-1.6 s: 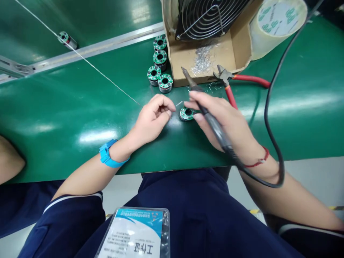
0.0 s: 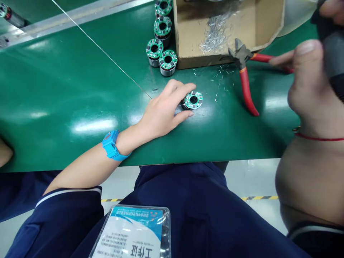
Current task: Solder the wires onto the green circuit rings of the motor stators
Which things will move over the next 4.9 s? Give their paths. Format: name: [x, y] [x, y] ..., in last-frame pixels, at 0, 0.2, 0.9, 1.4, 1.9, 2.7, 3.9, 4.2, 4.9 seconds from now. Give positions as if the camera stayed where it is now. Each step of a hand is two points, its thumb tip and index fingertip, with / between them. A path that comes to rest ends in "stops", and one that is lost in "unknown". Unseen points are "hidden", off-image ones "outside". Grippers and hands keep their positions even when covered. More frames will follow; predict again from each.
soldering iron: hidden [294, 78] [255, 100] [277, 60] [317, 55] [323, 76] [233, 98] [209, 106] [277, 133]
red-handled wire cutters: [245, 62] [245, 62] [221, 108] [238, 60] [243, 59] stops
thin solder wire: [121, 70] [121, 67] [118, 69] outside outside [23, 24] [96, 49] [93, 57] [129, 50]
motor stator with green circuit ring: hidden hidden hidden outside [144, 9] [141, 88] [201, 104] [192, 99] [189, 102]
left hand: [186, 111]/[196, 89] [187, 111]/[197, 95] [194, 113]/[193, 97] outside outside [147, 98]/[147, 83] [194, 115]/[198, 99] [165, 103]/[175, 91] [167, 101]/[184, 81]

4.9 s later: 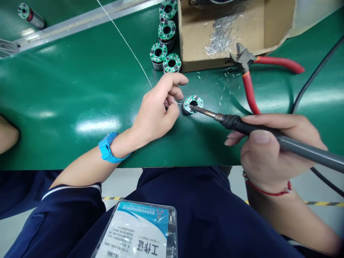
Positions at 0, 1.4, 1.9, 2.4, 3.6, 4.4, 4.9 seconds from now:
soldering iron: [279, 140] hidden [260, 106] [274, 81] [305, 61] [293, 102] [277, 110]
red-handled wire cutters: [248, 64] [248, 64] [223, 108] [245, 68] [244, 63] stops
thin solder wire: [134, 56] [123, 67] [125, 69] [76, 17] [15, 4] [97, 58] [111, 74]
motor stator with green circuit ring: [192, 105] [192, 105] [194, 104] [169, 49] [14, 17] stops
motor stator with green circuit ring: outside outside outside outside [110, 49] [211, 118] [213, 127]
left hand: [170, 104]/[187, 85] [189, 116]/[198, 100] [198, 116]/[194, 99] [179, 64]/[163, 45] [115, 58]/[112, 43] [208, 134]/[218, 113] [211, 141]/[225, 122]

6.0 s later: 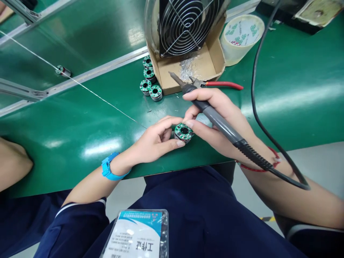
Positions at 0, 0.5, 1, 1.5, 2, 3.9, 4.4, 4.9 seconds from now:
soldering iron: [218, 120] [203, 136] [182, 122] [204, 128] [238, 117] hidden hidden [244, 101]
thin solder wire: [113, 106] [105, 90] [108, 91] [100, 93] [101, 99] [122, 103] stops
motor stator with green circuit ring: [183, 133] [174, 128] [172, 120] [171, 124] [172, 123] [171, 122] [168, 122] [164, 120]
left hand: [186, 144]/[189, 125] [175, 129]/[175, 120] [164, 124]/[162, 99] [167, 127]/[169, 125] [159, 129]/[159, 131] [173, 128]/[178, 115] [179, 127]/[177, 114] [176, 124]/[174, 113]
right hand: [187, 122]/[184, 100] [176, 137]/[178, 114] [179, 120]/[170, 111] [179, 123]/[182, 106] [218, 115]/[209, 112] unknown

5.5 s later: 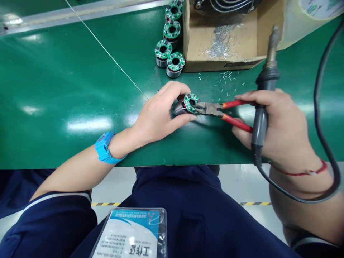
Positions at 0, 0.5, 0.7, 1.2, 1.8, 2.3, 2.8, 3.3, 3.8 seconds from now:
soldering iron: [263, 108] [275, 99] [280, 79] [298, 83] [297, 74] [284, 92] [280, 103] [225, 106] [303, 117]
red-handled wire cutters: [219, 110] [235, 84] [245, 60] [246, 66] stops
thin solder wire: [118, 66] [100, 44] outside outside outside [97, 42] [119, 52] [115, 50] [118, 31]
motor stator with green circuit ring: [189, 104] [194, 88] [148, 3] outside outside outside outside hidden hidden
motor stator with green circuit ring: outside outside outside outside [118, 50] [208, 106] [233, 114] [205, 103] [200, 100]
left hand: [192, 116]/[190, 100] [189, 106]/[188, 87] [158, 42]/[148, 23] outside [129, 71]/[128, 56] [207, 133]/[207, 109] [224, 141]/[218, 115] [189, 116]/[196, 99] [177, 105]/[188, 93]
right hand: [232, 123]/[236, 100] [239, 104]/[254, 84] [235, 90]/[268, 64] [271, 75]/[301, 39] [267, 68]/[307, 33] [224, 102]/[241, 56] [222, 104]/[232, 68] [198, 111]/[208, 81] [250, 112]/[264, 83]

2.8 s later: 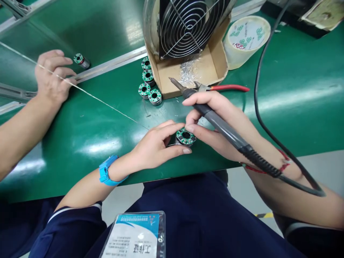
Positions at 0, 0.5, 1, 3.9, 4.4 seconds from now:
soldering iron: [219, 123] [197, 123] [240, 130] [263, 86] [241, 112]
red-handled wire cutters: [207, 90] [207, 90] [207, 90] [207, 90] [212, 117]
thin solder wire: [113, 108] [112, 100] [112, 92] [122, 100] [122, 102]
motor stator with green circuit ring: [185, 138] [180, 124] [178, 121] [176, 122] [176, 125]
left hand: [195, 153]/[192, 131] [175, 133]/[177, 119] [163, 126]/[167, 118] [178, 129]/[183, 110] [185, 133]/[182, 119]
right hand: [187, 126]/[183, 105] [179, 129]/[180, 107] [211, 128]/[211, 108] [245, 87]/[246, 66] [221, 125]/[219, 109]

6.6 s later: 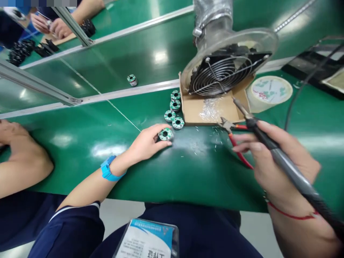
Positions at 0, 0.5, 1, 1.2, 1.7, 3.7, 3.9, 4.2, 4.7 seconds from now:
soldering iron: [279, 156] [251, 163] [243, 170] [234, 161] [211, 164] hidden [288, 149] [263, 144] [253, 160]
red-handled wire cutters: [230, 128] [230, 128] [230, 128] [230, 128] [230, 128] [230, 128] [230, 128] [237, 136] [225, 158]
thin solder wire: [116, 108] [144, 128] [147, 124] [143, 124] [143, 123] [152, 121] [151, 119] [153, 121] [149, 121]
motor stator with green circuit ring: [166, 135] [215, 169] [213, 170] [209, 161] hidden [202, 150] [202, 150] [203, 151] [202, 153]
left hand: [170, 143]/[172, 130] [222, 186]/[210, 160] [221, 184]/[209, 161] [207, 164]/[203, 154] [184, 158]/[193, 131] [198, 152]/[203, 138] [198, 154]/[206, 142] [203, 155]/[205, 144] [204, 158]/[204, 146]
right hand: [246, 143]/[254, 123] [213, 157]/[213, 134] [212, 158]/[212, 147] [202, 163]/[213, 137] [197, 157]/[192, 148] unknown

